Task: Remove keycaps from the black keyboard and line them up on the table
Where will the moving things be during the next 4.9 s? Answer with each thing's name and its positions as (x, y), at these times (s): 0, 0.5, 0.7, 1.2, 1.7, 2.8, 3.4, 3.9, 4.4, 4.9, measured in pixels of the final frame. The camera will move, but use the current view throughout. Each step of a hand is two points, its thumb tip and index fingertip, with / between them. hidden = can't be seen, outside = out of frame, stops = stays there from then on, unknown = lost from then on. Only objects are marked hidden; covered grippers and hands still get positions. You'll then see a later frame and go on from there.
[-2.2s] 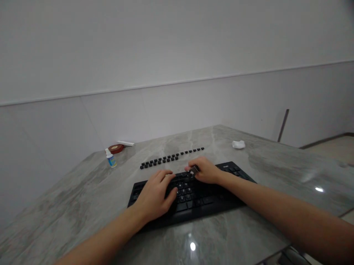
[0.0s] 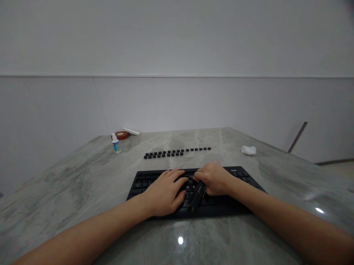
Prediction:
black key-fob-like prying tool: (197, 197) (194, 171) (195, 171) (193, 171) (194, 177) (193, 173) (198, 171) (209, 164) (203, 172) (208, 180)
left hand: (185, 193)/(191, 181) (187, 186)/(193, 180) (189, 177)/(190, 178) (190, 178)/(190, 178) (188, 177)/(190, 180) (192, 177)/(188, 180) (195, 177)/(195, 178) (191, 174)/(193, 172) (190, 173)/(192, 167) (190, 169)/(190, 168)
right hand: (202, 184)/(199, 183) (197, 177)/(204, 179) (196, 176)/(203, 179) (197, 175)/(201, 181) (203, 178)/(201, 182) (199, 175)/(204, 182) (199, 173)/(208, 178) (197, 163)/(200, 172) (193, 166)/(190, 168) (192, 168)/(188, 165)

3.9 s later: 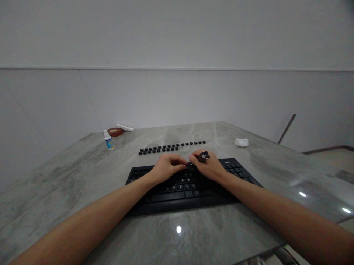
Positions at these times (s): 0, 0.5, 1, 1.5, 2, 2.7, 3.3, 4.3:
black key-fob-like prying tool: (202, 157) (197, 165) (202, 173) (204, 179) (185, 164) (188, 132) (184, 144) (207, 133)
black keycap: hidden (183, 161) (183, 160) (183, 158) (182, 157) hidden hidden (184, 147)
left hand: (186, 168)/(188, 165) (184, 167)/(187, 160) (184, 163)/(185, 161) (182, 161)/(184, 158) (182, 162)/(183, 150) (178, 157)/(179, 154) (166, 153)/(169, 152) (177, 158)/(179, 152)
right hand: (191, 157)/(194, 165) (187, 160)/(184, 162) (186, 162)/(182, 159) (188, 163)/(188, 168) (191, 165)/(181, 156) (187, 140)/(187, 140) (186, 149)/(186, 148) (193, 134)/(191, 148)

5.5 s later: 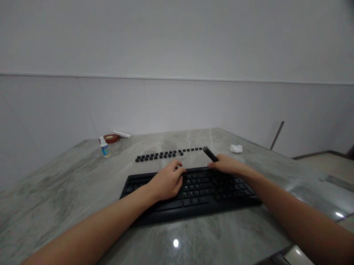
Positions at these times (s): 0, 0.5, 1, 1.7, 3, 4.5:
black keyboard: (186, 192) (171, 197) stops
black key-fob-like prying tool: (210, 155) (205, 157) (175, 194) (173, 176) (171, 193) (174, 176)
left hand: (182, 178)/(187, 173) (174, 175)/(178, 177) (170, 165)/(170, 172) (168, 180)/(172, 182) (173, 180)/(174, 182) (163, 178)/(169, 182)
right hand: (210, 165)/(214, 169) (200, 166)/(206, 172) (176, 182)/(179, 183) (182, 179)/(181, 183) (180, 184)/(178, 183) (182, 179)/(175, 177)

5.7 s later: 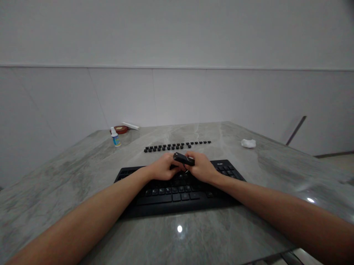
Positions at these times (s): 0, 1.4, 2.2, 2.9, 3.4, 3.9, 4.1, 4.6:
black key-fob-like prying tool: (184, 159) (198, 148) (206, 150) (193, 156) (213, 143) (206, 167) (202, 168) (197, 173)
left hand: (181, 169)/(185, 174) (186, 172)/(189, 172) (183, 161)/(183, 161) (180, 158)/(184, 159) (179, 160)/(183, 162) (180, 161)/(184, 164) (181, 163)/(186, 165) (179, 165)/(187, 168)
right hand: (189, 167)/(185, 166) (197, 160)/(193, 162) (199, 153)/(195, 154) (190, 158)/(191, 162) (210, 147)/(211, 151) (212, 166)/(208, 167) (209, 165)/(202, 166) (201, 169)/(198, 172)

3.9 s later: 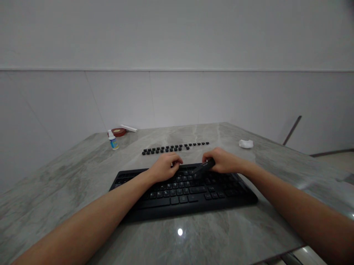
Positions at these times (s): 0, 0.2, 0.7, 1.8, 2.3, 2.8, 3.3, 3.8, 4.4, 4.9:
black key-fob-like prying tool: (204, 169) (200, 169) (196, 175) (192, 145) (192, 144) (213, 124) (199, 163) (202, 172) (209, 171) (203, 174)
left hand: (178, 163)/(182, 166) (179, 165)/(184, 167) (177, 167)/(185, 170) (178, 167)/(184, 170) (178, 167)/(184, 170) (178, 166)/(185, 170) (184, 167)/(184, 169) (188, 172)/(184, 175) (180, 169)/(186, 173) (185, 168)/(181, 171)
right hand: (210, 167)/(206, 168) (207, 167)/(200, 167) (199, 170)/(197, 174) (195, 148)/(196, 149) (194, 147)/(195, 148) (204, 126)/(204, 137) (192, 160)/(194, 165) (186, 169)/(188, 168) (192, 158)/(194, 163) (187, 166)/(190, 168)

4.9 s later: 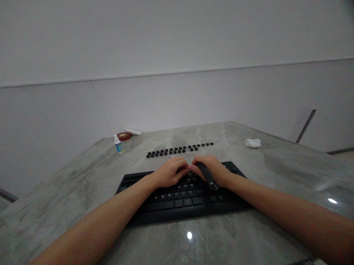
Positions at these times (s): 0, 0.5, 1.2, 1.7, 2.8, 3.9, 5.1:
black key-fob-like prying tool: (207, 176) (214, 166) (213, 183) (198, 182) (193, 169) (189, 169) (191, 162)
left hand: (188, 171)/(185, 174) (186, 171)/(186, 175) (186, 174)/(187, 178) (186, 172)/(188, 175) (184, 172)/(186, 176) (185, 172)/(184, 175) (191, 178)/(193, 180)
right hand: (190, 168)/(193, 170) (193, 165)/(194, 171) (195, 174)/(193, 177) (201, 178)/(193, 178) (196, 173)/(199, 175) (197, 173)/(196, 176) (196, 173)/(193, 176)

